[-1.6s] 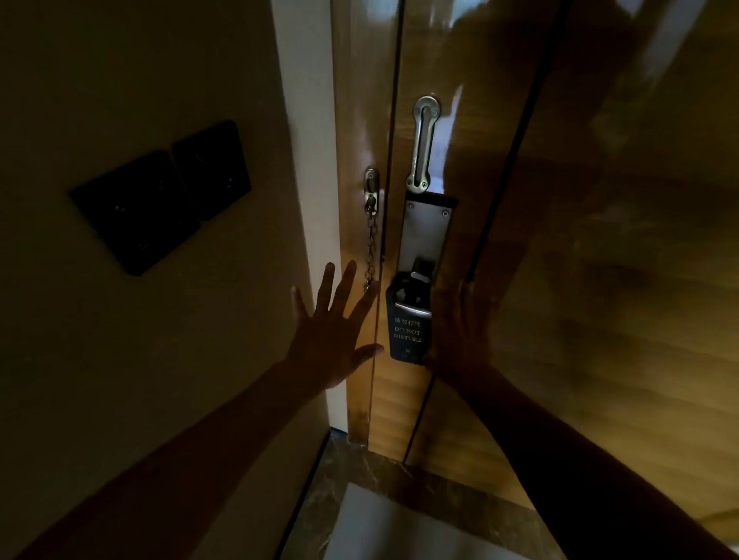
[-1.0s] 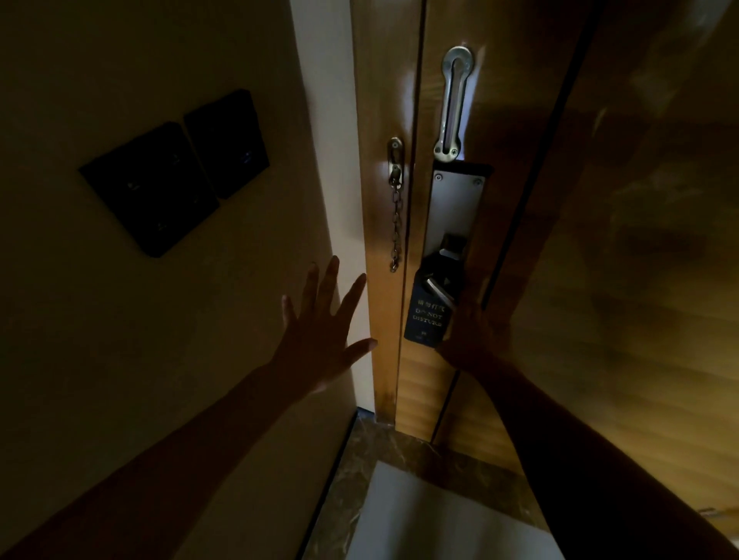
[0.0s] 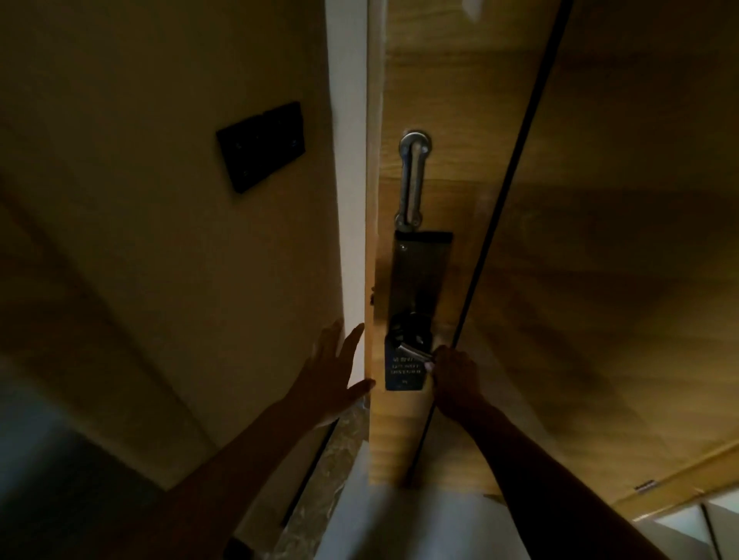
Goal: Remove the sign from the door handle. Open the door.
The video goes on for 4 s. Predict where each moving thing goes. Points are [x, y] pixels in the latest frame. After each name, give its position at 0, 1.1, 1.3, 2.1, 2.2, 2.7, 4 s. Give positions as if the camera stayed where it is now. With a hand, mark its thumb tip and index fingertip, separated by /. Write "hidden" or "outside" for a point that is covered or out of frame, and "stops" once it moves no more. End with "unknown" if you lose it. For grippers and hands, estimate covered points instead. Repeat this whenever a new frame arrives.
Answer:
black do-not-disturb sign: [406, 358] [406, 358] [406, 358] outside outside outside outside
wooden door with lever handles: [543, 260] [667, 396] [711, 437] [711, 437] [711, 437] [711, 437] [657, 424]
left hand: [376, 382]/[361, 320] outside/[388, 556] outside/[399, 536] outside outside outside outside
right hand: [429, 358]/[437, 357] [494, 544]/[496, 505] outside/[520, 495] outside/[671, 534] outside/[660, 526] outside/[698, 535] [446, 551]/[471, 527]

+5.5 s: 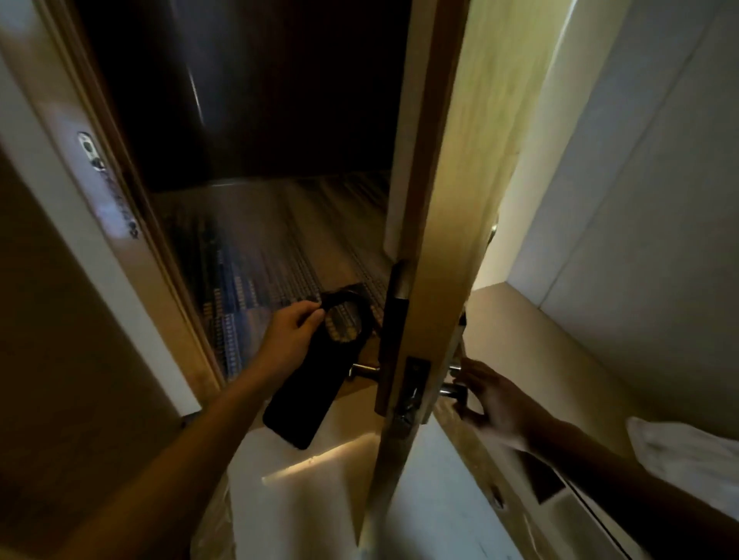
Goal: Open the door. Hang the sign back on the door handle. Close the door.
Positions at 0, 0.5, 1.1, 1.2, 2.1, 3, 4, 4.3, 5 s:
black do-not-disturb sign: [318, 372] [396, 383] [462, 384] [468, 383] [492, 396] [552, 460] [514, 437] stops
wooden door with lever handles: [439, 242] [544, 272] [652, 265] [655, 268] [655, 268] [655, 268] [706, 270] [705, 275] [667, 294]
left hand: [332, 314]/[341, 316] [431, 328]/[446, 335] [530, 338]/[545, 349] [541, 338]/[555, 347] [554, 345]/[560, 349] [596, 409]/[599, 405] [535, 389]/[531, 370] [531, 382]/[515, 350] [498, 391]/[497, 344]
right hand: [463, 408]/[453, 379] [561, 420]/[548, 401] [713, 448]/[713, 384] outside/[736, 389] outside outside [719, 432]/[704, 392] [711, 451]/[693, 399] [647, 453]/[646, 407]

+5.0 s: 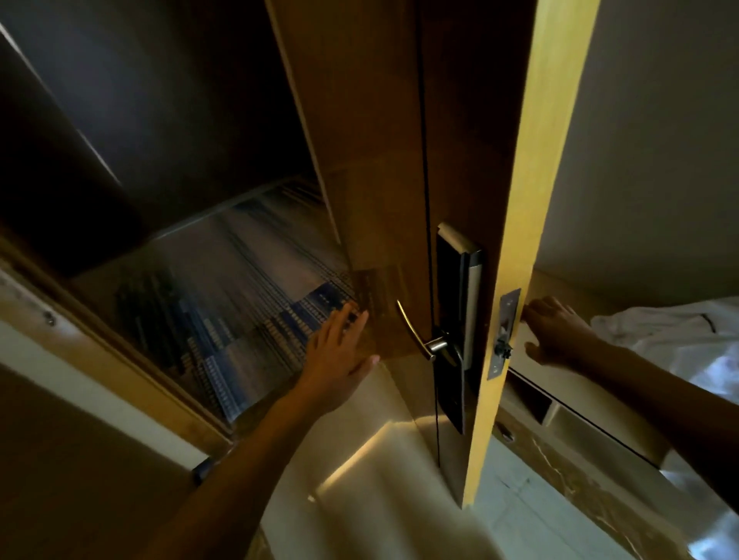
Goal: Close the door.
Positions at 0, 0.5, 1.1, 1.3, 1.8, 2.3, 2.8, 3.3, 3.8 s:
wooden door with lever handles: [433, 219] [311, 266] [140, 314] [127, 305] [128, 259] [114, 241] [107, 254] [104, 252] [122, 247]
left hand: [365, 356]/[354, 313] [255, 416]/[251, 367] [93, 506]/[57, 446] [74, 517]/[22, 462] [59, 476]/[1, 421] [12, 418]/outside outside outside outside
right hand: [513, 349]/[504, 310] [415, 377]/[400, 346] [286, 405]/[264, 398] [248, 404]/[218, 400] [178, 369]/[171, 373] [116, 347]/[111, 351] [81, 327]/[85, 326] [66, 319]/[71, 315] [72, 312]/[72, 304]

